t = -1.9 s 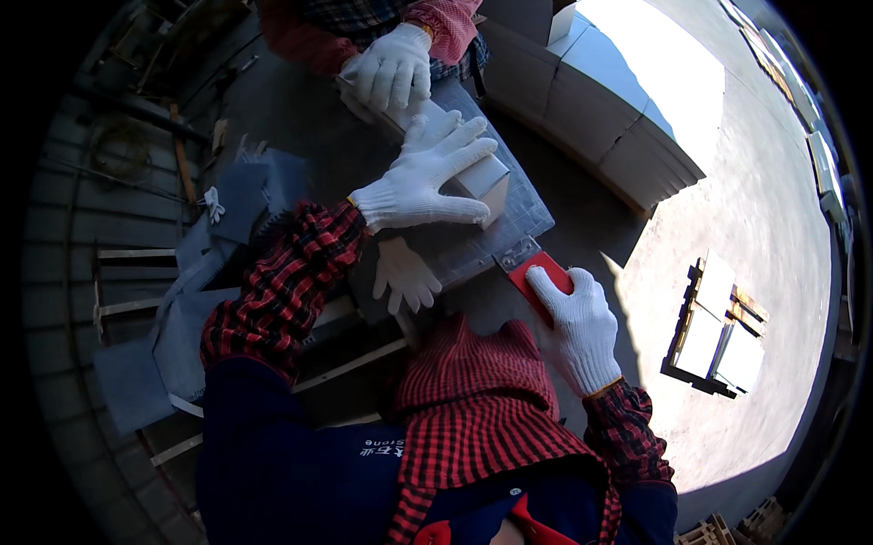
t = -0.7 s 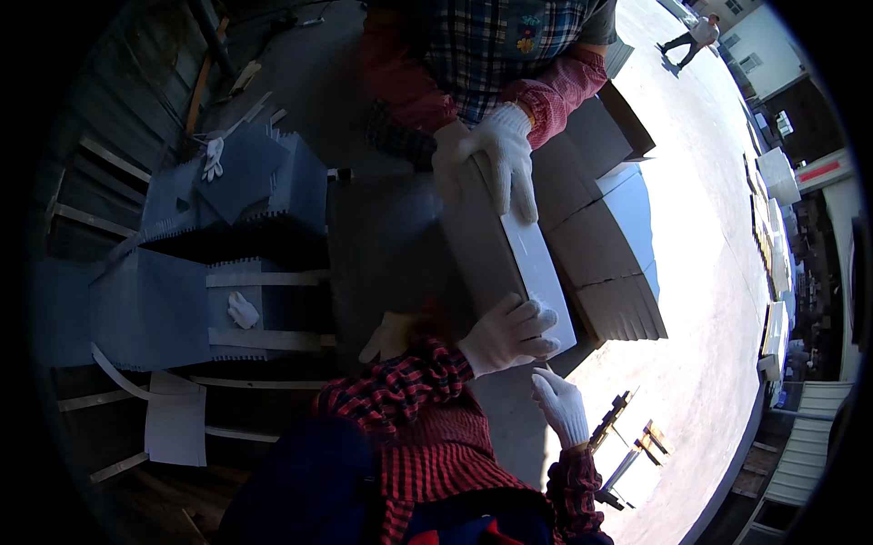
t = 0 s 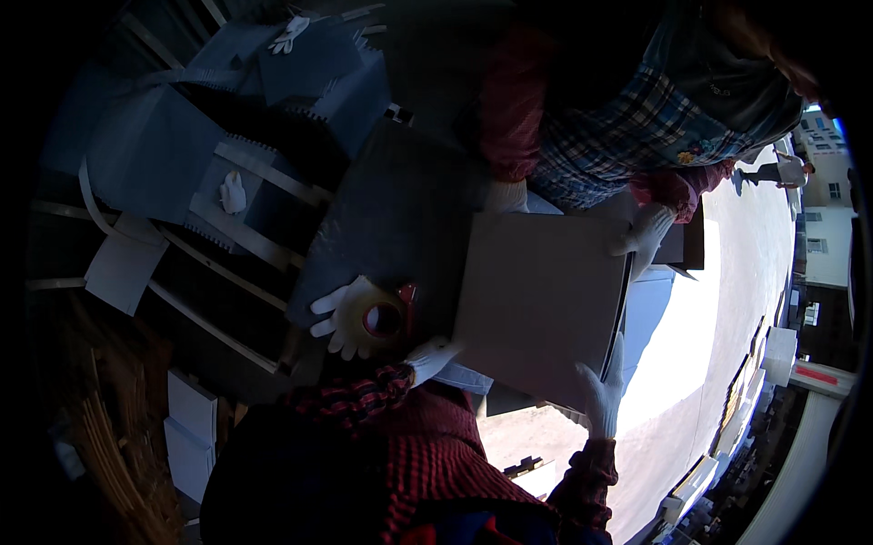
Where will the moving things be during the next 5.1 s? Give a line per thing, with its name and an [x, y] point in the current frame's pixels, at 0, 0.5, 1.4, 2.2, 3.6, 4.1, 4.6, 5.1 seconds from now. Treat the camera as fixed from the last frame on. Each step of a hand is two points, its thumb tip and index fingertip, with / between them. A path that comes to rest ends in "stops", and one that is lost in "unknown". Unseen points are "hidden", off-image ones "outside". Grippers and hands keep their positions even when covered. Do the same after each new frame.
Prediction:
flat white cardboard box: [542, 302] [529, 294] [541, 383] [482, 466] [265, 499] [215, 451] [204, 420] [217, 411]
left hand: [462, 343]/[445, 340] [487, 315]/[459, 296] [498, 431]/[478, 412] [435, 498]/[435, 487] [233, 501]/[239, 492] [198, 462]/[203, 453] [186, 427]/[183, 419] [174, 413]/[166, 403]
right hand: [580, 365]/[615, 332] [571, 339]/[566, 315] [552, 340]/[543, 336] [521, 448]/[517, 433] [295, 524]/[307, 513] [241, 475]/[254, 468] [229, 436]/[240, 431] [227, 440]/[239, 434]

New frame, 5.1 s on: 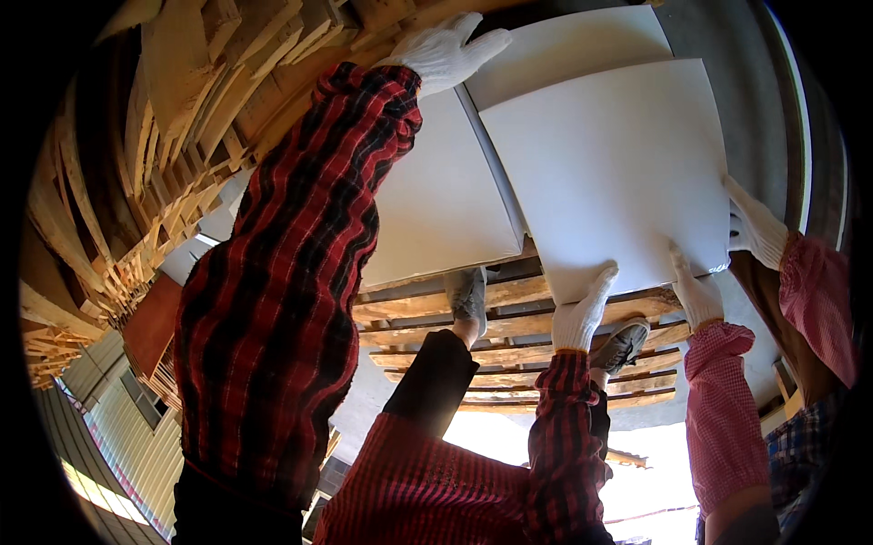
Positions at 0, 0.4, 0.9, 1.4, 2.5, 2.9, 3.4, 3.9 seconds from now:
flat white cardboard box: [614, 177] [591, 144] [581, 125] [580, 107] stops
left hand: [469, 59]/[458, 21] [464, 52]/[471, 41] [470, 35]/[455, 34] [491, 276]/[479, 245] outside/[573, 535] outside outside [743, 523]/[749, 499]
right hand: [612, 268]/[600, 255] [576, 244]/[558, 244] [554, 217]/[544, 219] [554, 316]/[553, 311] [542, 540]/[539, 525] [595, 524]/[592, 517] [641, 534]/[639, 518] [686, 509]/[691, 494]

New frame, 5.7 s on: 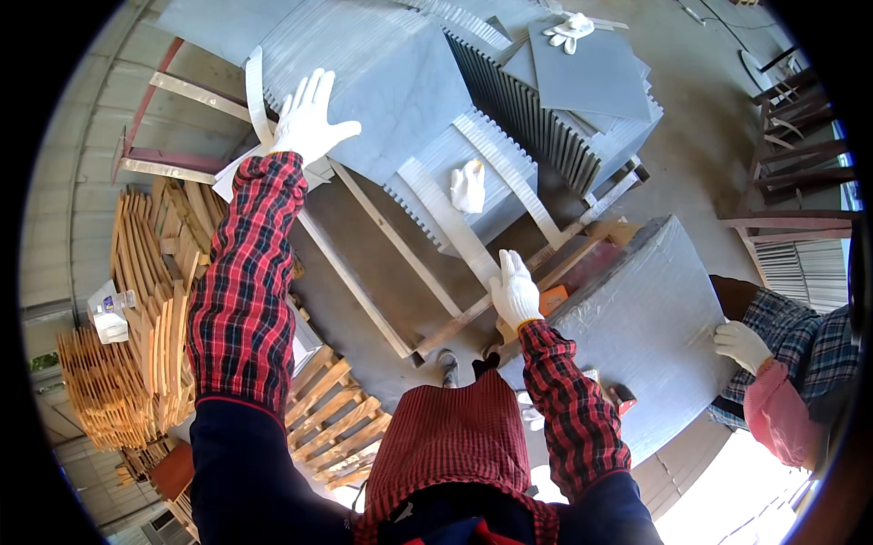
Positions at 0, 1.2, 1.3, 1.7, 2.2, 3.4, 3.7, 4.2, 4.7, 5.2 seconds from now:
red tape dispenser with tape roll: [615, 399] [615, 399] [615, 399] [615, 399] [615, 399] [615, 399] [615, 399] [615, 399] [593, 403] [596, 402]
square gray stone tile: [496, 226] [488, 217] [490, 220] [506, 245] [494, 266] [425, 408] [596, 473] [661, 415] [655, 390] [672, 412]
left hand: [350, 122]/[330, 73] [352, 111]/[337, 65] [352, 112]/[337, 65] [351, 114]/[335, 69] [352, 117]/[337, 71] [357, 354]/[389, 351] [550, 424]/[550, 397] [662, 386]/[638, 373] [586, 434]/[621, 407] [596, 419]/[629, 407]
right hand: [494, 280]/[504, 250] [503, 238]/[492, 213] [504, 239]/[493, 216] [507, 241]/[508, 241] [495, 270]/[499, 271] [440, 478]/[453, 463] [636, 504]/[624, 495] [688, 434]/[673, 427] [686, 422]/[686, 421] [560, 447]/[583, 433]

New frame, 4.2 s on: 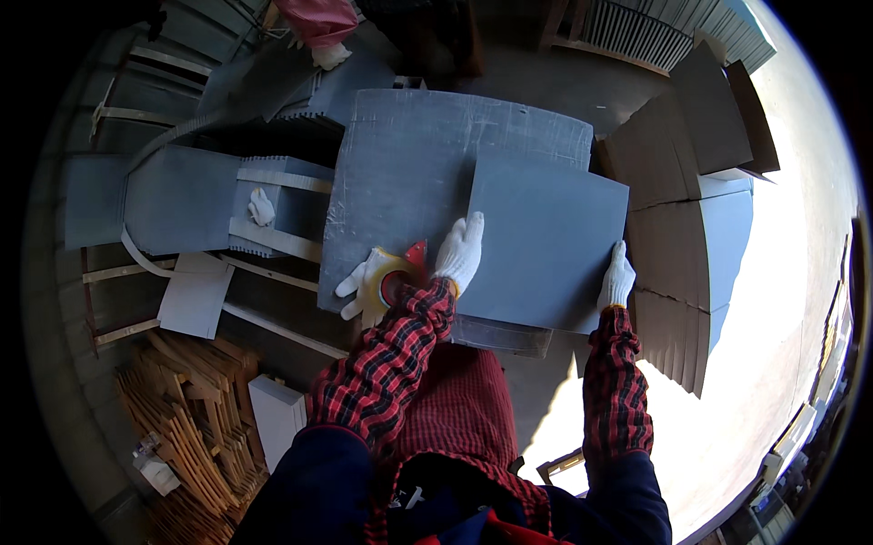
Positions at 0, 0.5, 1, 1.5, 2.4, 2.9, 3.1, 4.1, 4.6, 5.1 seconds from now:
red tape dispenser with tape roll: [397, 283] [405, 280] [355, 274] [341, 222] stops
spare white work glove: [366, 283] [366, 283] [366, 283] [434, 299] [596, 228] [557, 175] [591, 234] [589, 176] [514, 285] [415, 287]
square gray stone tile: [543, 243] [534, 227] [522, 229] stops
left hand: [478, 212]/[468, 224] [442, 314]/[437, 263] [401, 290]/[390, 254] [375, 251]/[378, 221] [452, 294]/[456, 253] [451, 290]/[455, 249] [450, 290]/[454, 249] [445, 289]/[448, 249] [451, 275]/[454, 243] [332, 394]/[337, 379]
right hand: [623, 241]/[605, 248] [606, 230]/[617, 231] [429, 343]/[436, 315] [441, 322]/[442, 308] [579, 241]/[595, 220] [543, 186]/[555, 163] [575, 241]/[595, 221] [576, 199]/[579, 174] [495, 286]/[522, 267] [413, 302]/[409, 270]

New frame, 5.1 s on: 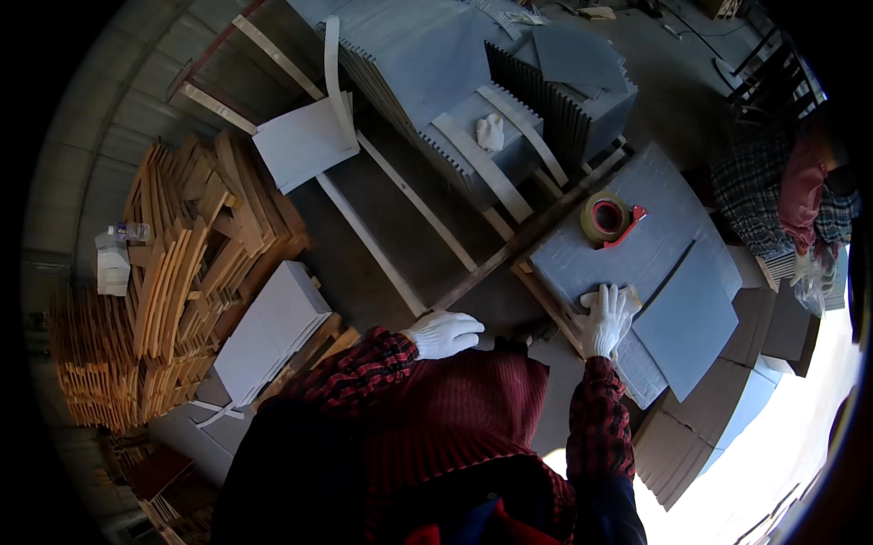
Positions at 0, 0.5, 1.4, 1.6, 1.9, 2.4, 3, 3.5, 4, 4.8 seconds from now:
spare white work glove: [607, 302] [592, 292] hidden hidden hidden hidden hidden hidden [605, 301] [605, 301]
square gray stone tile: [439, 71] [439, 71] [439, 71] [439, 71] [439, 71] [439, 71] [438, 71] [459, 89] [452, 106] [435, 292]
left hand: [475, 340]/[479, 329] [395, 327]/[400, 319] [396, 47]/[388, 32] [401, 48]/[391, 33] [401, 47]/[392, 31] [401, 48]/[392, 32] [408, 55]/[393, 33] [408, 56]/[393, 32] [400, 50]/[384, 33] [354, 288]/[385, 291]
right hand: [583, 312]/[605, 287] [589, 296]/[590, 274] [439, 92]/[436, 67] [431, 73]/[425, 48] [432, 61]/[419, 39] [434, 62]/[420, 38] [439, 66]/[423, 43] [466, 78]/[452, 59] [463, 89]/[466, 90] [470, 290]/[498, 280]

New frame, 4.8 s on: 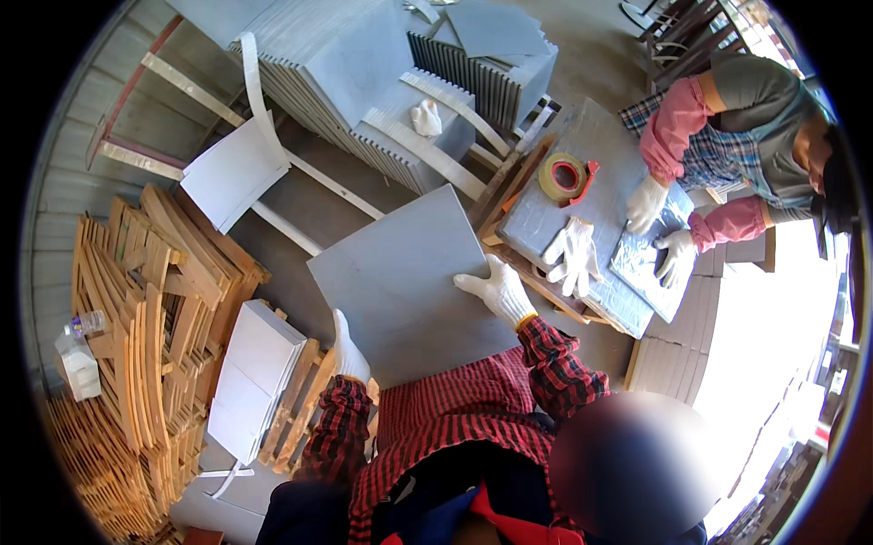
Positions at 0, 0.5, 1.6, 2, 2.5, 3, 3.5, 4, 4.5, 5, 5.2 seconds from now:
spare white work glove: [574, 255] [574, 255] [586, 288] [592, 281] [505, 223] [452, 291] [560, 274] [429, 315] [441, 307] [578, 232] [591, 233]
square gray stone tile: [413, 290] [478, 293] [477, 291] [475, 285] [473, 285] [471, 290] [466, 284] [473, 286] [477, 287] [469, 284] [466, 285]
left hand: [334, 311]/[363, 304] [434, 261]/[432, 272] [435, 240]/[419, 254] [435, 233]/[416, 249] [427, 216]/[415, 236] [422, 230]/[427, 249] [431, 223]/[432, 249] [437, 218]/[433, 245] [440, 219]/[438, 243] [434, 220]/[430, 243] [425, 222]/[421, 245]
right hand: [456, 279]/[475, 261] [532, 303]/[545, 300] [603, 293]/[603, 283] [600, 296]/[602, 278] [464, 235]/[484, 203] [423, 312]/[421, 278] [540, 291]/[551, 265] [438, 304]/[453, 288] [463, 309]/[471, 292] [562, 249]/[571, 224] [589, 219]/[599, 193]

